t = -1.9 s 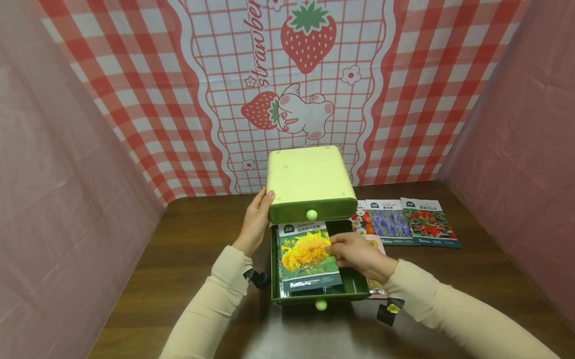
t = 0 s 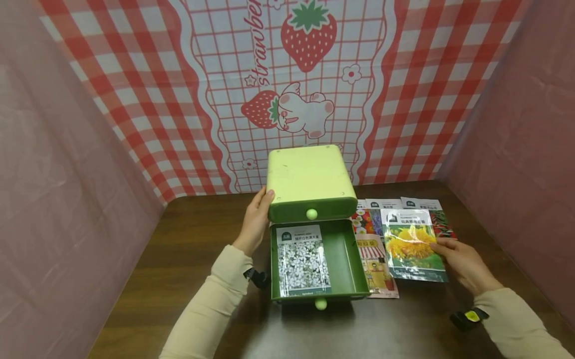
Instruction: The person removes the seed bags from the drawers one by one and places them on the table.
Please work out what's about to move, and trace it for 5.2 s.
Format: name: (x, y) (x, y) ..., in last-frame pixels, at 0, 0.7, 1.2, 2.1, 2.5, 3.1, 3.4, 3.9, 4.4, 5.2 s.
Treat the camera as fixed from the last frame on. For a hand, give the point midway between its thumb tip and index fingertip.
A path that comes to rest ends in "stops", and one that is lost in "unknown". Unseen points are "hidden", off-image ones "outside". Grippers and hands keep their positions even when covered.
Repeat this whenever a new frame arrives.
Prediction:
yellow sunflower seed bag: (412, 244) (408, 258) (407, 259) (404, 261) (402, 255) stops
right hand: (434, 241) (429, 254) (428, 257) (427, 258) (424, 238) (369, 225) (337, 235) (321, 241) (321, 235) (326, 227)

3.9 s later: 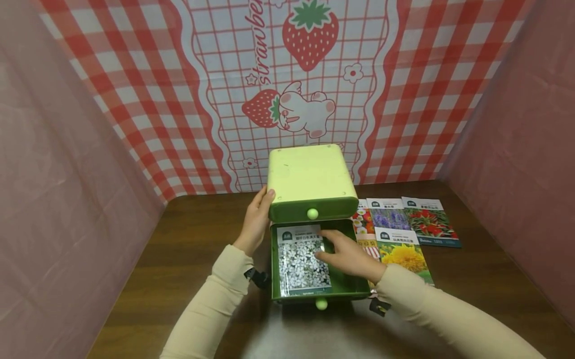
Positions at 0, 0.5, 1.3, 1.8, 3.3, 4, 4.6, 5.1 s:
white flower seed bag: (304, 260) (302, 260) (300, 260) (302, 261) (300, 259) (301, 258) (307, 257) (322, 263)
right hand: (322, 241) (321, 235) (326, 227) (328, 227) (326, 232) (322, 254) (326, 246) (349, 252)

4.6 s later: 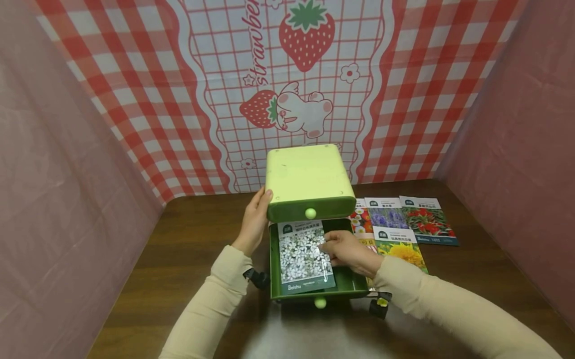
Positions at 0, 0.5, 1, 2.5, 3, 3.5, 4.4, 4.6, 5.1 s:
white flower seed bag: (305, 256) (321, 262) (356, 266) hidden hidden hidden (446, 263) stops
right hand: (325, 245) (347, 251) (374, 253) unknown

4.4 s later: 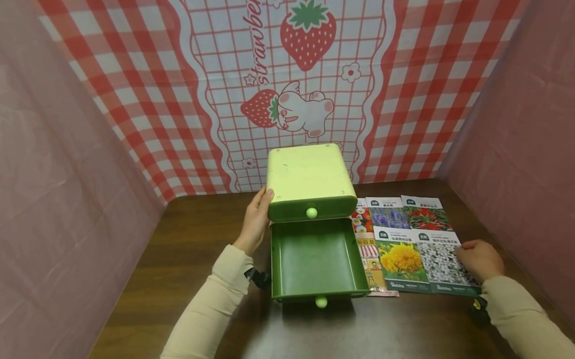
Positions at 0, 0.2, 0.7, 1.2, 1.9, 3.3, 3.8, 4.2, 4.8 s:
green plastic drawer with round knob: (318, 261) (318, 261) (318, 261) (318, 261) (318, 261) (318, 260) (318, 257) (316, 248) (314, 237)
right hand: (465, 248) (453, 236) (401, 229) (358, 256) (331, 301) (321, 300) (321, 287) (319, 270) (314, 248)

